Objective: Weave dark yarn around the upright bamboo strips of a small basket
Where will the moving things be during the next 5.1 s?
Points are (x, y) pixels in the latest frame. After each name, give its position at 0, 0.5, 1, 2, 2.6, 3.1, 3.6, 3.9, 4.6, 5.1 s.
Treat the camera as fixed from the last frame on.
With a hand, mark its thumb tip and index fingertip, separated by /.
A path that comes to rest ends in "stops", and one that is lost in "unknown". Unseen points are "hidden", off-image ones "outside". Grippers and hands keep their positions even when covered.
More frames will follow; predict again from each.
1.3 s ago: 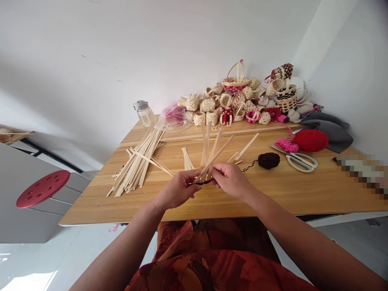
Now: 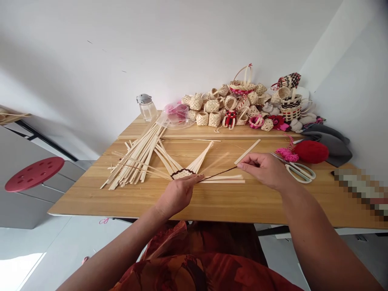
unfinished bamboo strip basket: (184, 174) (193, 171) (190, 171) (185, 171) (191, 172) (186, 181) (185, 180) (187, 178) (197, 163) (206, 149)
dark brown yarn strand: (221, 172) (218, 174) (233, 171) (205, 172) (231, 176) (231, 176) (200, 187) (206, 185) (214, 164) (219, 144)
left hand: (190, 186)/(204, 174) (191, 175)/(195, 167) (187, 172)/(191, 166) (186, 167)/(184, 170) (177, 164)/(178, 163) (172, 169)/(176, 166) (172, 169)/(173, 168) (174, 168)/(175, 167) (181, 149)/(184, 151) (190, 132)/(192, 133)
right hand: (238, 164)/(239, 168) (232, 172)/(235, 176) (203, 177)/(209, 172) (206, 179)/(202, 174) unknown

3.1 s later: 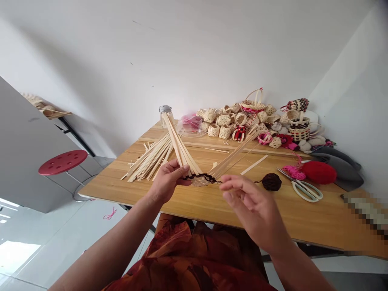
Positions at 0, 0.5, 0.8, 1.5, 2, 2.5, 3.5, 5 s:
unfinished bamboo strip basket: (200, 178) (198, 177) (200, 176) (210, 165) (218, 155) (217, 153) (218, 138) (217, 153)
dark brown yarn strand: (219, 182) (210, 186) (216, 185) (225, 166) (231, 148) (229, 155) (221, 143) (217, 161)
left hand: (191, 166)/(192, 165) (190, 167)/(190, 167) (191, 166)/(191, 167) (198, 152)/(199, 155) (206, 139)/(207, 141) (200, 144)/(197, 141) (211, 140)/(206, 143) (213, 149)/(211, 153)
right hand: (227, 198)/(223, 194) (209, 191)/(212, 187) (215, 187)/(216, 191) (226, 167)/(225, 167) (241, 152)/(251, 142) (228, 147)/(228, 156) (230, 143)/(227, 142) (224, 157)/(222, 153)

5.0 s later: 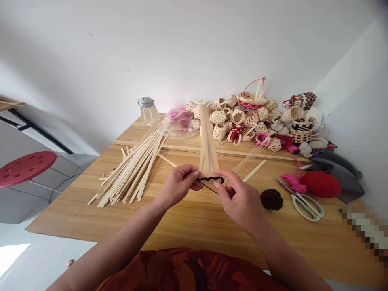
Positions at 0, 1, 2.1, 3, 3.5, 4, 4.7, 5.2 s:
unfinished bamboo strip basket: (209, 176) (210, 183) (210, 182) (213, 191) (210, 193) (212, 190) (182, 175) (187, 182)
dark brown yarn strand: (209, 188) (213, 192) (215, 192) (217, 198) (227, 211) (245, 213) (223, 200) (220, 190)
left hand: (203, 172)/(201, 175) (207, 182)/(201, 183) (210, 185)/(207, 188) (212, 195)/(224, 191) (204, 202)/(229, 189) (206, 208)/(235, 191) (187, 191)/(205, 179) (195, 197)/(205, 188)
right hand: (218, 184)/(216, 175) (215, 184)/(224, 197) (216, 185)/(218, 191) (219, 189)/(213, 192) (242, 220)/(244, 225) (269, 225)/(262, 223) (245, 213)/(237, 211) (234, 189)/(236, 194)

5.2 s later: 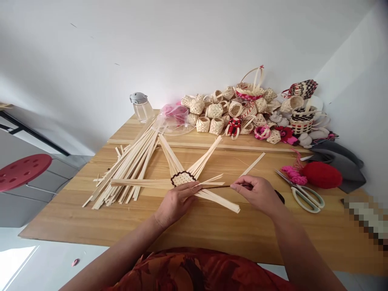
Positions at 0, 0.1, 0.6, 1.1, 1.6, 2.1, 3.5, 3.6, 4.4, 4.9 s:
unfinished bamboo strip basket: (184, 179) (184, 180) (199, 179) (199, 184) (200, 184) (204, 187) stops
dark brown yarn strand: (218, 186) (216, 186) (214, 194) (214, 194) (207, 189) (204, 194) (205, 196) (205, 196) (215, 189) (215, 190)
left hand: (193, 195)/(203, 185) (191, 195)/(200, 186) (192, 184)/(197, 186) (195, 183)/(188, 174) (193, 181)/(194, 185) (198, 187)/(199, 189) (202, 192)/(201, 190) (201, 190)/(199, 189) (196, 179)/(196, 182) (194, 179)/(193, 180)
right hand: (232, 185)/(235, 190) (230, 184)/(234, 190) (222, 190)/(226, 188) (208, 192)/(212, 191) (211, 191)/(213, 193) (209, 196)/(208, 194) (210, 194)/(212, 201) (210, 194)/(212, 202) (216, 193)/(214, 184) (220, 185)/(226, 178)

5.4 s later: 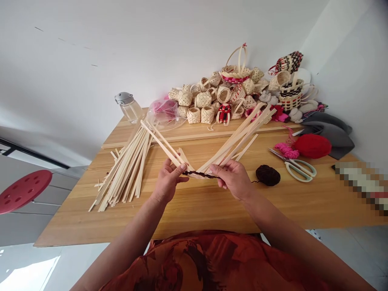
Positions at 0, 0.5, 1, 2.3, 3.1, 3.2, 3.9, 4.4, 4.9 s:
unfinished bamboo strip basket: (199, 173) (192, 168) (187, 171) (210, 185) (208, 194) (210, 195) (205, 192) (209, 190) (207, 196)
dark brown yarn strand: (211, 176) (197, 173) (190, 178) (221, 191) (217, 200) (219, 203) (206, 209) (207, 211) (209, 207)
left hand: (184, 163)/(179, 157) (189, 175)/(187, 171) (177, 172)/(173, 175) (177, 188)/(181, 185) (188, 200)/(197, 192) (192, 198)/(202, 189) (196, 201)/(200, 199) (201, 203)/(205, 199) (199, 204)/(202, 203)
right hand: (209, 166)/(213, 170) (196, 164)/(197, 164) (194, 173)/(194, 159) (219, 180)/(223, 181) (218, 193)/(221, 191) (217, 194)/(221, 192) (209, 213)/(210, 219) (210, 216)/(207, 216) (217, 206)/(212, 203)

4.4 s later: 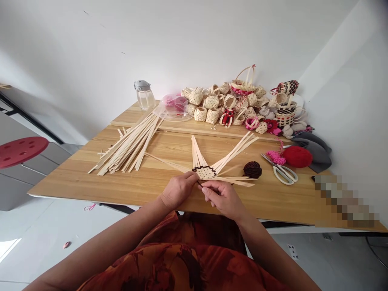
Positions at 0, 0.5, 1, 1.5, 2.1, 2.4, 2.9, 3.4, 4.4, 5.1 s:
unfinished bamboo strip basket: (204, 173) (202, 176) (202, 178) (203, 176) (196, 163) (180, 156) (175, 154) (175, 145) (191, 162) (198, 166)
dark brown yarn strand: (201, 185) (202, 185) (201, 187) (201, 187) (237, 173) (198, 179) (199, 177) (200, 172) (206, 166) (199, 172)
left hand: (195, 182)/(199, 180) (193, 182)/(196, 183) (194, 180)/(194, 182) (195, 180)/(196, 182) (191, 177)/(195, 175) (181, 166)/(185, 165) (175, 168)/(183, 164) (170, 163)/(180, 155) (187, 162)/(188, 165) (193, 166)/(192, 169)
right hand: (203, 188)/(199, 191) (209, 185)/(205, 182) (207, 184)/(206, 188) (207, 184)/(206, 188) (212, 183)/(212, 170) (210, 187)/(206, 184) (217, 187)/(213, 184) (218, 182)/(214, 178) (210, 165)/(208, 159) (200, 162)/(200, 165)

